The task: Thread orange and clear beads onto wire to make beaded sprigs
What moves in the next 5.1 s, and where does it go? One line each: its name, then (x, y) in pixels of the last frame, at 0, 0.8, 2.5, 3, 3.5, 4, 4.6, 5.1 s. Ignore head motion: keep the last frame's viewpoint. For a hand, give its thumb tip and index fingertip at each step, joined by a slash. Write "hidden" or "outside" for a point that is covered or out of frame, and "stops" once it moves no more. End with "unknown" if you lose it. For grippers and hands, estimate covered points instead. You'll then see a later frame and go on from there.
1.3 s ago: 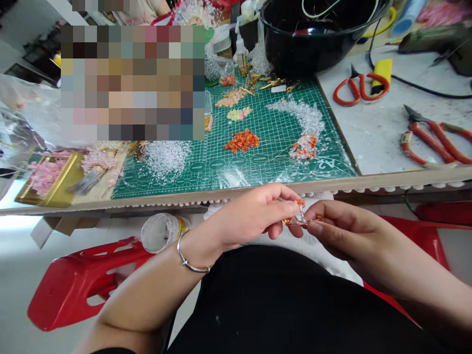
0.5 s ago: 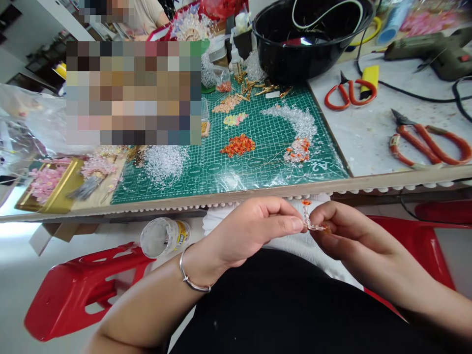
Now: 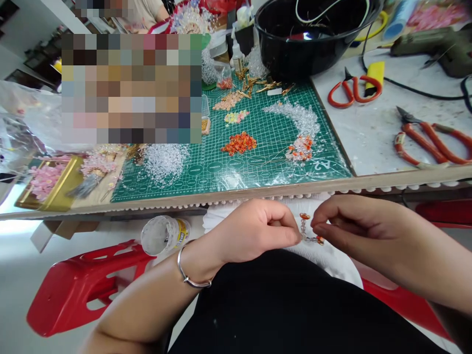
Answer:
orange and clear beaded sprig: (308, 231) (303, 202) (300, 227) (314, 233) (311, 231) (311, 223) (316, 205) (284, 204)
left hand: (307, 242)/(295, 246) (299, 202)/(289, 215) (308, 232)/(293, 245) (312, 239)/(304, 248) (309, 245)/(297, 250) (305, 238)/(285, 236) (313, 234)/(306, 241) (283, 209)/(281, 210)
right hand: (311, 226)/(318, 237) (318, 228)/(291, 214) (338, 236)/(304, 236) (300, 243)/(295, 259) (301, 240)/(315, 252) (315, 221)/(325, 244) (317, 205)/(326, 227) unknown

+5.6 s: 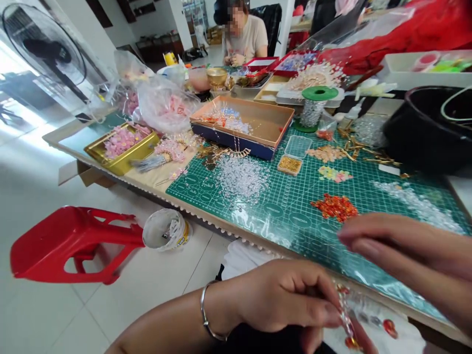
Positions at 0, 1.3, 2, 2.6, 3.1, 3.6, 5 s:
orange and clear beaded sprig: (354, 320) (314, 286) (335, 314) (339, 316) hidden hidden outside
thin wire strand with clear beads: hidden (247, 150) (273, 186) (291, 167) outside outside outside
left hand: (352, 324)/(338, 325) (310, 306)/(303, 305) (328, 323)/(318, 320) (335, 322)/(324, 327) (376, 325)/(371, 310) outside outside
right hand: (345, 240)/(330, 239) (252, 150)/(255, 152) (270, 161)/(267, 165) (296, 135)/(291, 143) (429, 329)/(432, 343) outside outside

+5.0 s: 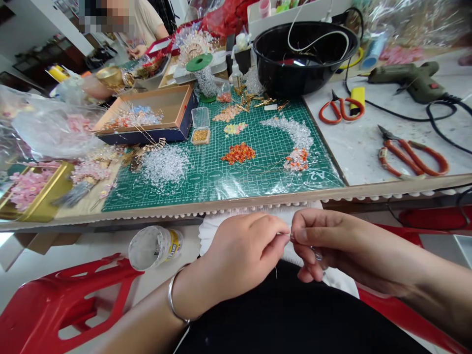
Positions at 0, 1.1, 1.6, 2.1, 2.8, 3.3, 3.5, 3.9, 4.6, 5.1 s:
orange and clear beaded sprig: (285, 239) (256, 232) (265, 230) (265, 238) (257, 241) (256, 243) (258, 240) hidden hidden hidden
thin wire strand with clear beads: (302, 246) (296, 241) (294, 237) (298, 240) (299, 241) (293, 239) (293, 238) (294, 235) (296, 232) (300, 232)
left hand: (284, 237)/(286, 239) (275, 230)/(276, 237) (271, 231)/(277, 235) (293, 240)/(293, 244) (280, 239)/(284, 251) (277, 239)/(281, 250) (282, 239)/(285, 249) (279, 235)/(287, 243) (277, 233)/(286, 237) (277, 234)/(282, 236)
right hand: (292, 235)/(303, 248) (296, 236)/(293, 242) (296, 232)/(299, 242) (301, 242)/(306, 252) (306, 239)/(290, 242) (297, 243)/(297, 254) (295, 243)/(302, 255) (299, 240)/(301, 247) (299, 241)/(304, 248) (304, 233)/(310, 249)

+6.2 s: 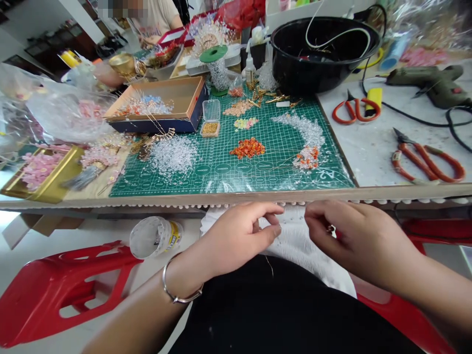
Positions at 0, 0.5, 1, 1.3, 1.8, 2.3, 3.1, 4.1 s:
orange and clear beaded sprig: hidden hidden (291, 231) (295, 229) (306, 243) (284, 233) (298, 231) (296, 200)
thin wire strand with clear beads: (299, 214) (319, 207) (316, 214) (314, 204) (327, 212) (326, 257) (339, 236) (359, 217)
left hand: (276, 230)/(284, 215) (233, 219)/(243, 230) (280, 205)/(275, 201) (279, 214)/(282, 214) (301, 253)/(298, 208) (271, 199)/(265, 187) (266, 211)/(273, 203) (291, 203)/(288, 205)
right hand: (313, 222)/(312, 231) (332, 199)/(335, 213) (302, 219)/(301, 227) (308, 207)/(302, 210) (316, 202)/(314, 207) (312, 243)/(314, 249) (313, 238)/(312, 243) (341, 203)/(338, 211)

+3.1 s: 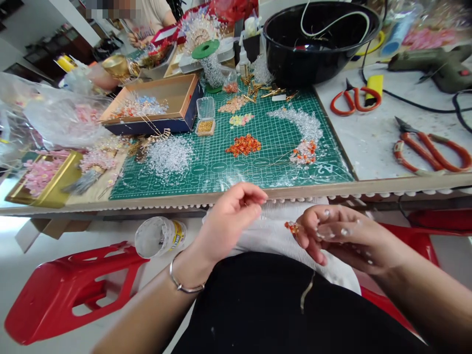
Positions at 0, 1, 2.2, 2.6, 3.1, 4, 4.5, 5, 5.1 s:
orange and clear beaded sprig: (294, 229) (292, 197) (295, 203) (294, 202) (298, 207) (297, 218) (296, 218) (300, 223) (301, 220)
thin wire strand with clear beads: (336, 233) (356, 213) (312, 222) (274, 198) (275, 200) (275, 208) (279, 206) (282, 205) (283, 206)
left hand: (261, 209)/(268, 201) (286, 201)/(283, 202) (303, 217)/(294, 207) (297, 207)/(291, 213) (301, 214)/(294, 223) (306, 217)/(294, 228) (298, 216)/(287, 226) (306, 223)/(290, 232) (307, 223)/(292, 222)
right hand: (309, 236)/(309, 240) (337, 199)/(335, 207) (299, 209)/(303, 219) (294, 209)/(297, 220) (295, 214)/(298, 226) (297, 218)/(303, 234) (292, 218)/(304, 237) (297, 224)/(306, 239) (301, 216)/(309, 234)

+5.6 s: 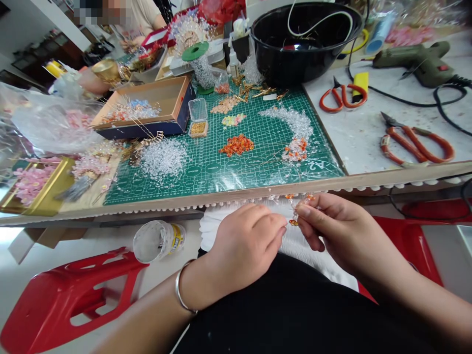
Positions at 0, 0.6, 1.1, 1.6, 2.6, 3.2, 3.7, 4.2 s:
orange and clear beaded sprig: (296, 208) (299, 238) (315, 294) (322, 217) (329, 228) (319, 230) (326, 239) (324, 211)
thin wire strand with clear beads: (271, 199) (276, 241) (282, 291) (287, 190) (296, 192) (300, 202) (300, 242) (301, 239)
left hand: (280, 229)/(282, 235) (285, 224)/(280, 233) (297, 253)/(299, 259) (313, 261)/(318, 261) (301, 212)/(305, 212) (295, 208)/(284, 220) (327, 245)/(300, 246) (330, 253)/(312, 273)
right hand: (294, 207)/(307, 227) (290, 239)/(312, 256) (309, 284)/(324, 304) (328, 225)/(328, 233) (322, 226)/(315, 227) (324, 238)/(323, 239) (331, 246)/(334, 259) (331, 212)/(337, 227)

